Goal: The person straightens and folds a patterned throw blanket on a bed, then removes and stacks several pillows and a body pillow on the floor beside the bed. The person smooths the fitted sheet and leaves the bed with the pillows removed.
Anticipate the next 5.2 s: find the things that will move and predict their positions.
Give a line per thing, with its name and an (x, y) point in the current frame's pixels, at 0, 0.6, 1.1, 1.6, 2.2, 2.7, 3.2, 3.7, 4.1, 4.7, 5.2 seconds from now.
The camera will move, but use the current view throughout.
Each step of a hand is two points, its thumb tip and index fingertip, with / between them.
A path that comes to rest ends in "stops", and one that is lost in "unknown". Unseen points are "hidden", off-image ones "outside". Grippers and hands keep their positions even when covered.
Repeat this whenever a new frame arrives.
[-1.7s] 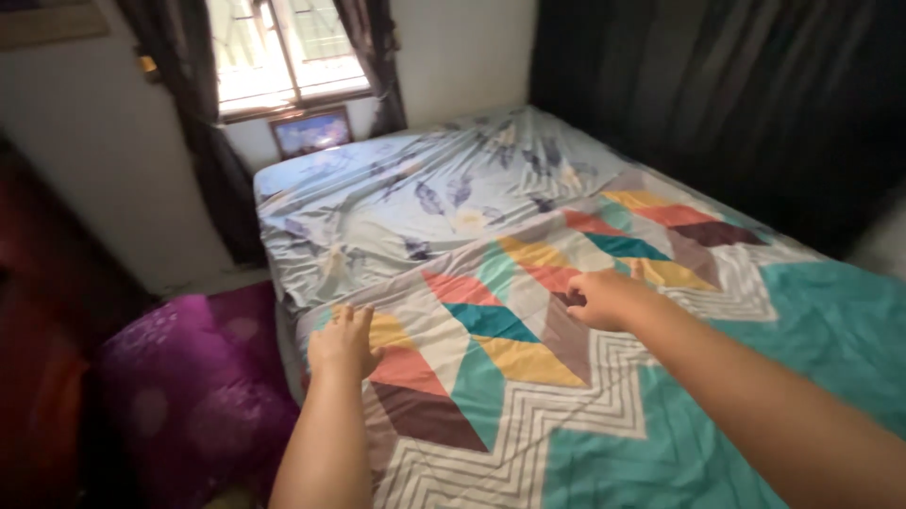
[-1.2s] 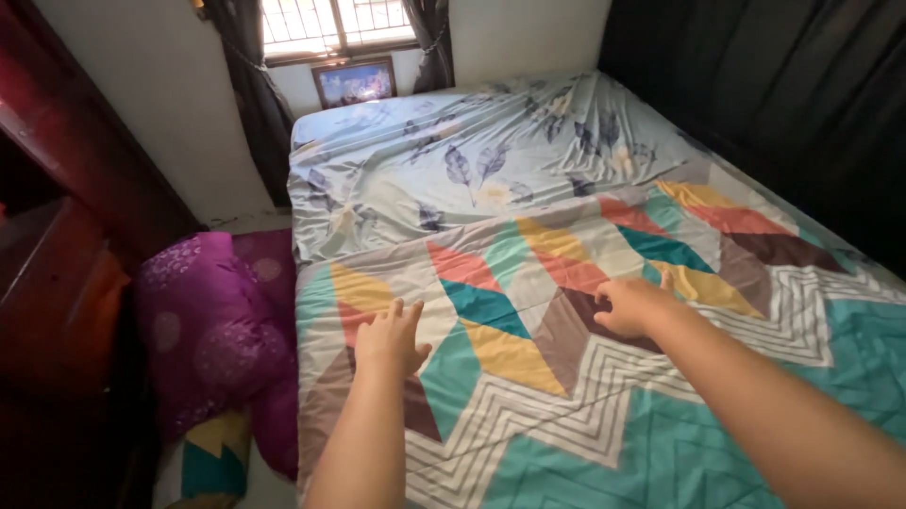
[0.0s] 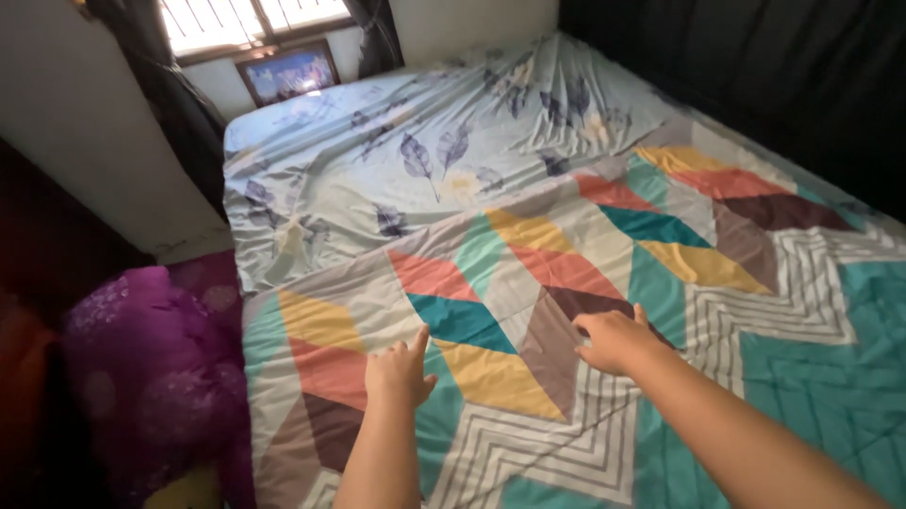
teal geometric patterned blanket: (595, 353) (595, 353) (595, 353) (558, 327) (550, 324) (555, 332) (550, 312) (572, 305) (585, 301) (596, 295) (603, 320)
left hand: (435, 384)/(424, 326) (479, 327)/(463, 282) (534, 317)/(513, 278) (521, 310)/(522, 310) (522, 301)/(515, 300) (525, 305)/(520, 312) (563, 293)/(519, 318) (581, 290)/(532, 302) (600, 276)/(533, 301) (604, 327)/(575, 314) (573, 285)/(548, 279)
right hand: (578, 352)/(577, 326) (591, 326)/(588, 296) (604, 304)/(594, 268) (604, 297)/(607, 295) (601, 290)/(601, 289) (615, 291)/(608, 287) (605, 282)/(608, 290) (621, 278)/(626, 284) (641, 265)/(643, 265) (697, 278)/(687, 244) (697, 266)/(697, 250)

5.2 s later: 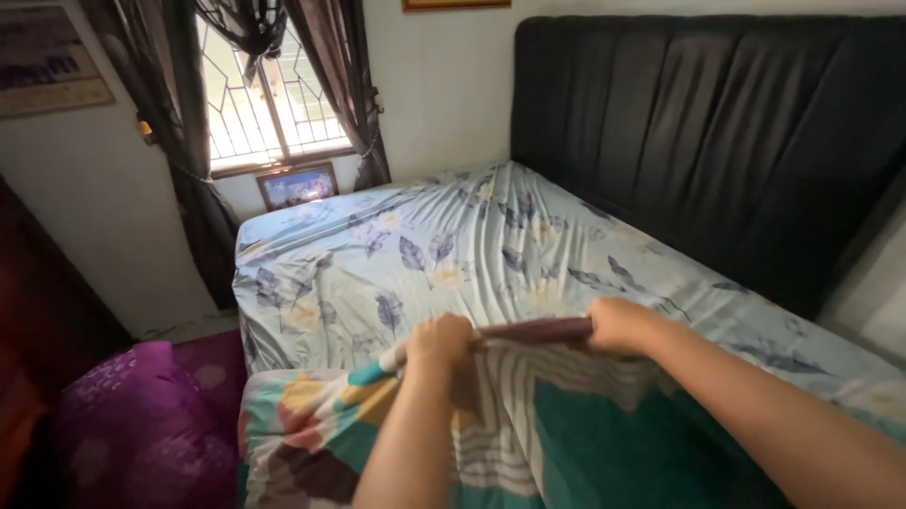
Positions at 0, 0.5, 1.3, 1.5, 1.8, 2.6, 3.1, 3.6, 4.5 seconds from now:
teal geometric patterned blanket: (545, 417) (505, 416) (487, 423) (477, 417) (454, 419) (444, 394) (455, 385) (432, 380) (425, 364)
left hand: (481, 352)/(466, 346) (424, 316)/(421, 322) (417, 344)/(414, 346) (416, 329)/(405, 330) (381, 323)/(380, 326) (368, 318)/(368, 316) (380, 326)/(380, 320) (383, 314)/(380, 309) (376, 285)/(381, 276)
right hand: (577, 353)/(585, 343) (544, 330)/(543, 312) (534, 339)/(536, 330) (525, 330)/(529, 314) (504, 330)/(510, 312) (484, 320)/(489, 304) (494, 316)/(499, 301) (486, 315)/(495, 301) (465, 305)/(484, 289)

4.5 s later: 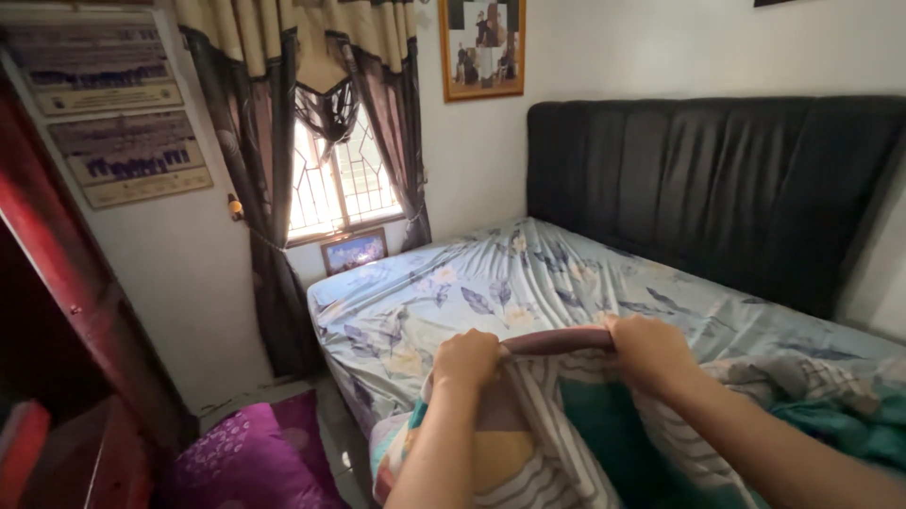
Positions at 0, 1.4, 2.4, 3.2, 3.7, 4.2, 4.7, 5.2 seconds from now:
teal geometric patterned blanket: (580, 424) (596, 425) (587, 419) (591, 420) (589, 418) (597, 427) (588, 439) (586, 451)
left hand: (491, 367)/(488, 358) (506, 353)/(504, 348) (500, 357)/(496, 356) (496, 360)/(498, 354) (494, 364)/(497, 360) (502, 361)/(503, 356) (495, 360)/(496, 356) (497, 368)/(496, 362)
right hand: (605, 355)/(613, 337) (626, 359)/(628, 342) (618, 371)/(618, 358) (619, 376)/(621, 361) (616, 382)/(618, 370) (624, 378)/(626, 366) (619, 380)/(620, 366) (613, 383)/(619, 370)

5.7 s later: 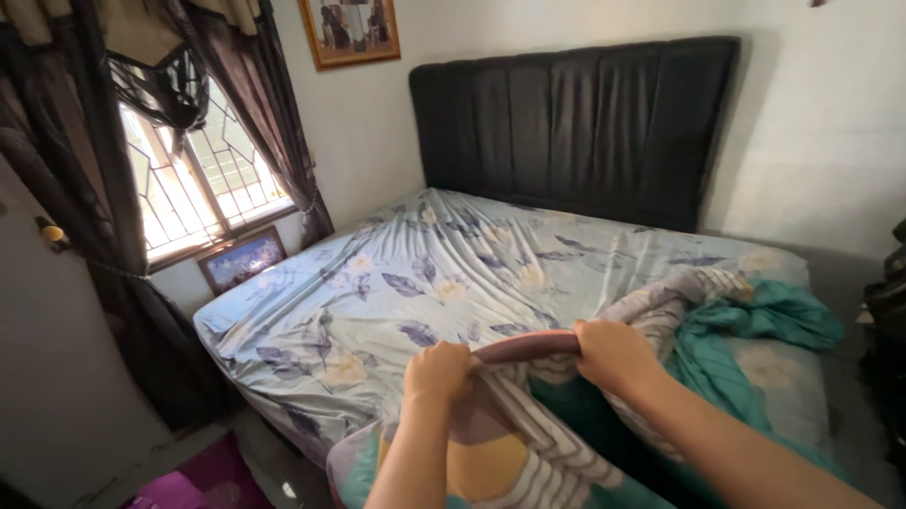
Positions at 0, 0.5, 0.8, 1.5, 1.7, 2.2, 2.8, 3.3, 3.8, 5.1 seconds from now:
teal geometric patterned blanket: (566, 431) (570, 412) (572, 402) (480, 382) (424, 382) outside outside (548, 352) (548, 352) (561, 408)
left hand: (464, 369)/(461, 364) (464, 384)/(463, 378) (473, 379)/(469, 373) (376, 363)/(375, 360) (306, 380)/(307, 373) outside outside (259, 403)/(246, 389) (432, 362)/(427, 343) (497, 409)/(505, 400)
right hand: (580, 350)/(582, 339) (580, 361)/(574, 343) (585, 355)/(579, 345) (472, 308)/(475, 311) (399, 308)/(400, 311) outside outside (368, 355)/(379, 346) (499, 325)/(509, 317) (560, 439)/(556, 405)

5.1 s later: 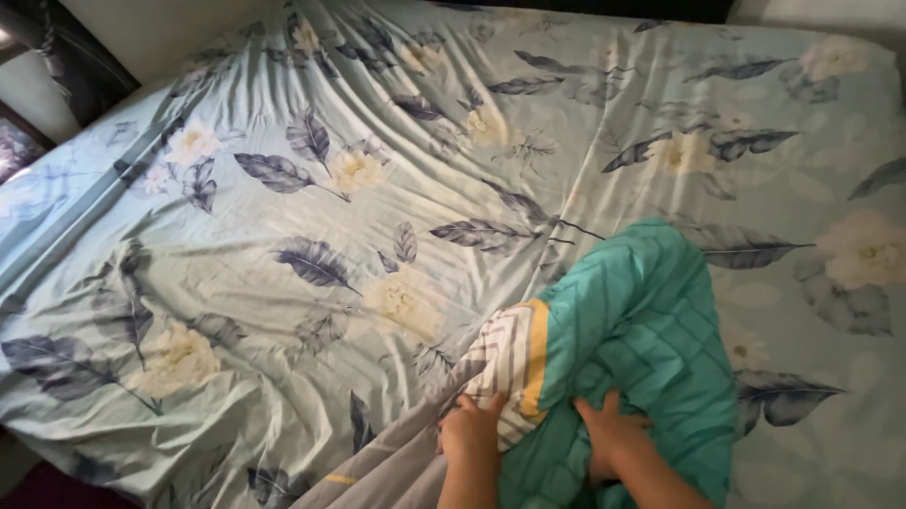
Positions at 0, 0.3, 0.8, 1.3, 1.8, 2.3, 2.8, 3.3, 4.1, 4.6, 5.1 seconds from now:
teal geometric patterned blanket: (580, 389) (577, 406) (521, 427) outside outside outside stops
left hand: (488, 421)/(498, 395) (495, 425)/(499, 404) (437, 451)/(445, 420) outside outside outside outside outside (483, 432)/(436, 347) (424, 320)/(375, 268) (433, 326)/(380, 285)
right hand: (595, 484)/(577, 398) (603, 472)/(600, 430) (543, 432)/(548, 391) outside outside outside outside/(212, 471) (405, 474)/(401, 419) (819, 345)/(788, 288) (769, 234)/(743, 192) (717, 133)/(690, 113)

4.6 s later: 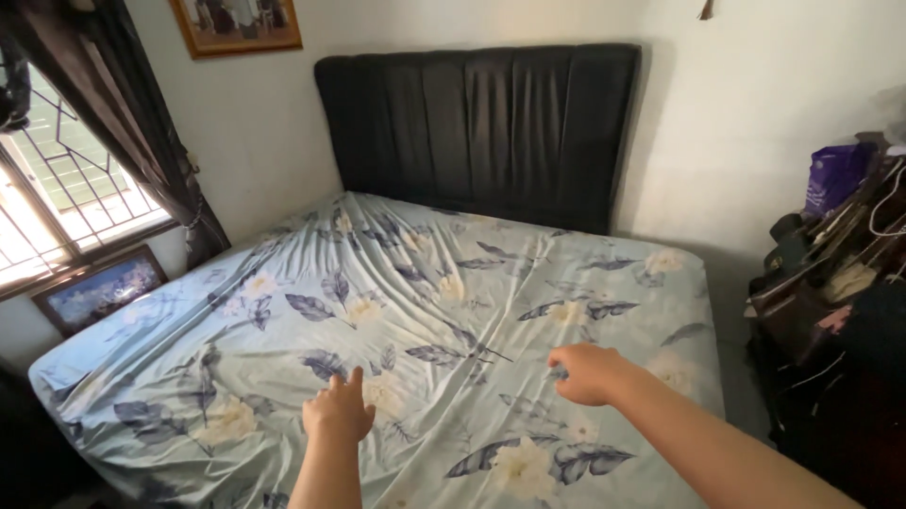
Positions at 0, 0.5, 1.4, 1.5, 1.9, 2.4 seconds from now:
left hand: (372, 411)/(354, 377) (379, 422)/(354, 392) (384, 384)/(352, 357) (387, 384)/(352, 357) (404, 397)/(367, 379) (408, 329)/(368, 310)
right hand: (559, 387)/(554, 364) (551, 333)/(544, 321) (542, 306)/(530, 298) (538, 300)/(525, 294) (519, 261)/(507, 258) (504, 238)/(493, 235)

